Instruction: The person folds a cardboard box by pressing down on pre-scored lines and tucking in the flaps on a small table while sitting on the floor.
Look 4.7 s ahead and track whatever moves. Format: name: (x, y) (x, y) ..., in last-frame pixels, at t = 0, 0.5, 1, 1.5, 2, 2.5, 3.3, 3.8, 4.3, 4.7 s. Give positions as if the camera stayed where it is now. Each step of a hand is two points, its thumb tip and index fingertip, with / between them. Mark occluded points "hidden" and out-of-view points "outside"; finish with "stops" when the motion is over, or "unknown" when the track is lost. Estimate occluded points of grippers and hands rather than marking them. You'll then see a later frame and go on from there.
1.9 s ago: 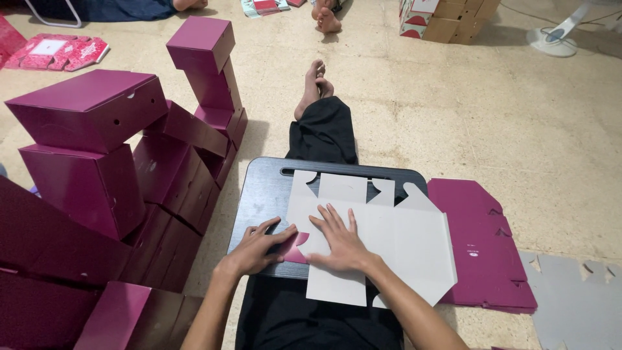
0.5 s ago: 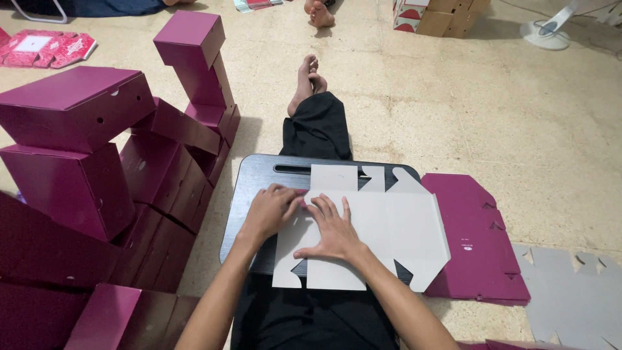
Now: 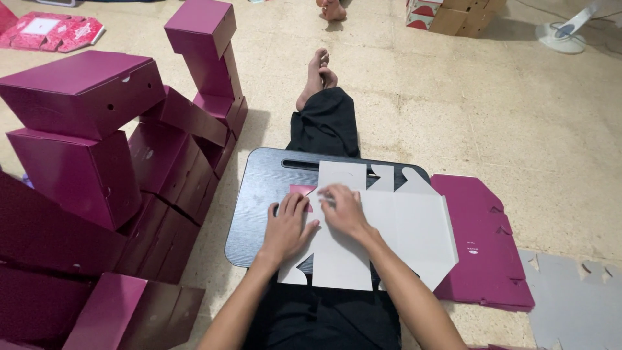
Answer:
left hand: (319, 218)/(309, 200) (321, 222)/(307, 201) (322, 215)/(301, 190) (321, 212)/(304, 189) (321, 211)/(304, 187) (325, 210)/(306, 188) (332, 212)/(311, 188) (331, 214)/(310, 186) (319, 208)/(307, 187) (317, 198)/(305, 195)
right hand: (320, 202)/(318, 194) (300, 186)/(328, 156) (304, 184)/(327, 154) (311, 183)/(326, 157) (311, 182)/(324, 158) (311, 184)/(325, 156) (313, 185)/(327, 155) (313, 184)/(324, 156) (318, 186)/(330, 159) (337, 197)/(334, 182)

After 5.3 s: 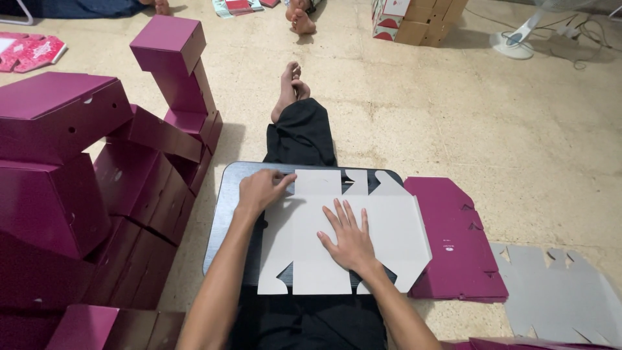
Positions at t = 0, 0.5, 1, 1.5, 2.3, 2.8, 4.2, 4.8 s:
magenta and white folding cardboard box: (346, 230) (344, 232) (345, 235) (342, 234) (342, 229) (341, 223) (335, 216) (327, 213)
left hand: (297, 174)/(283, 180) (304, 183)/(293, 177) (310, 296)/(330, 258) (308, 253)/(311, 245) (309, 248)/(309, 245) (313, 243)/(311, 240) (317, 248)/(312, 235) (322, 243)/(316, 250)
right hand: (317, 231)/(323, 209) (316, 231)/(323, 210) (370, 254)/(351, 251) (369, 293)/(360, 277) (373, 272)/(367, 262) (359, 250)/(356, 239) (343, 255)/(323, 229) (341, 251)/(335, 232)

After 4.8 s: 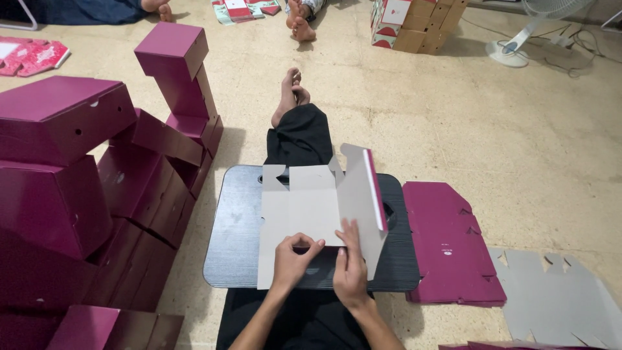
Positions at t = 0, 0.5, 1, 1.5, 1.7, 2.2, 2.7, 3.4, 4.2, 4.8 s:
magenta and white folding cardboard box: (328, 213) (324, 213) (325, 216) (323, 213) (323, 215) (324, 215) (315, 209) (306, 223) (312, 225) (314, 235)
left hand: (323, 242)/(318, 250) (322, 240)/(314, 251) (282, 245)/(286, 236) (283, 251)/(277, 244) (291, 250)/(288, 246) (297, 251)/(299, 244) (312, 261)/(309, 260) (318, 239)/(325, 232) (306, 238)/(305, 225) (298, 259)/(304, 250)
right hand: (342, 250)/(336, 231) (345, 263)/(333, 240) (350, 253)/(335, 239) (347, 241)/(339, 230) (343, 245)/(335, 235) (332, 254)/(324, 248) (331, 244)/(331, 248) (330, 255)/(324, 249) (316, 262)/(315, 260) (321, 303)/(309, 294)

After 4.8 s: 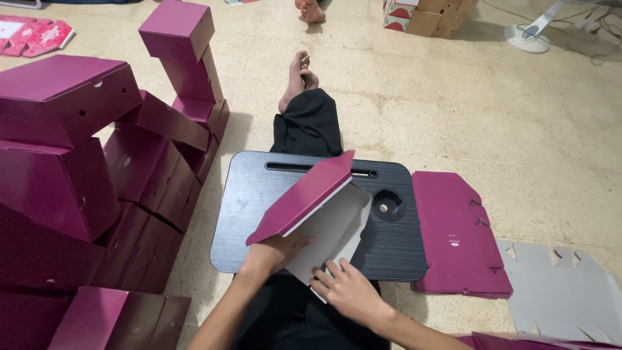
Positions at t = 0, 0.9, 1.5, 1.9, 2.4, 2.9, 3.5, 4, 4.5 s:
magenta and white folding cardboard box: (319, 220) (316, 193) (317, 185) (312, 186) (316, 180) (311, 179) (309, 175) (310, 180) (304, 184)
left hand: (303, 243)/(308, 235) (291, 248)/(308, 226) (312, 227)/(313, 228) (304, 221)/(310, 219) (328, 215)/(329, 209) (319, 210)/(324, 204) (317, 207)/(319, 205) (312, 217)/(315, 214) (329, 240)/(324, 236)
right hand: (325, 288)/(313, 278) (342, 251)/(342, 227) (339, 230)/(337, 222) (362, 233)/(352, 231) (354, 207)/(347, 199) (364, 195)/(350, 182) (356, 201)/(338, 190) (341, 216)/(331, 209) (343, 208)/(339, 207)

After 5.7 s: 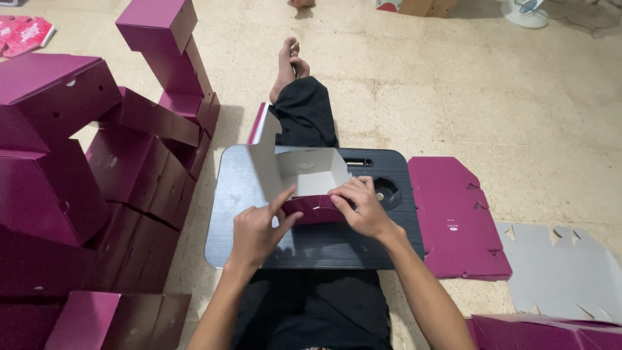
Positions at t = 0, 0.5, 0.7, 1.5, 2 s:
left hand: (295, 213)/(293, 187) (292, 206)/(290, 193) (291, 208)/(289, 194) (288, 215)/(293, 207) (263, 204)/(261, 172)
right hand: (331, 196)/(327, 200) (323, 198)/(318, 199) (319, 200)/(315, 199) (304, 220)/(303, 215) (276, 237)/(270, 220)

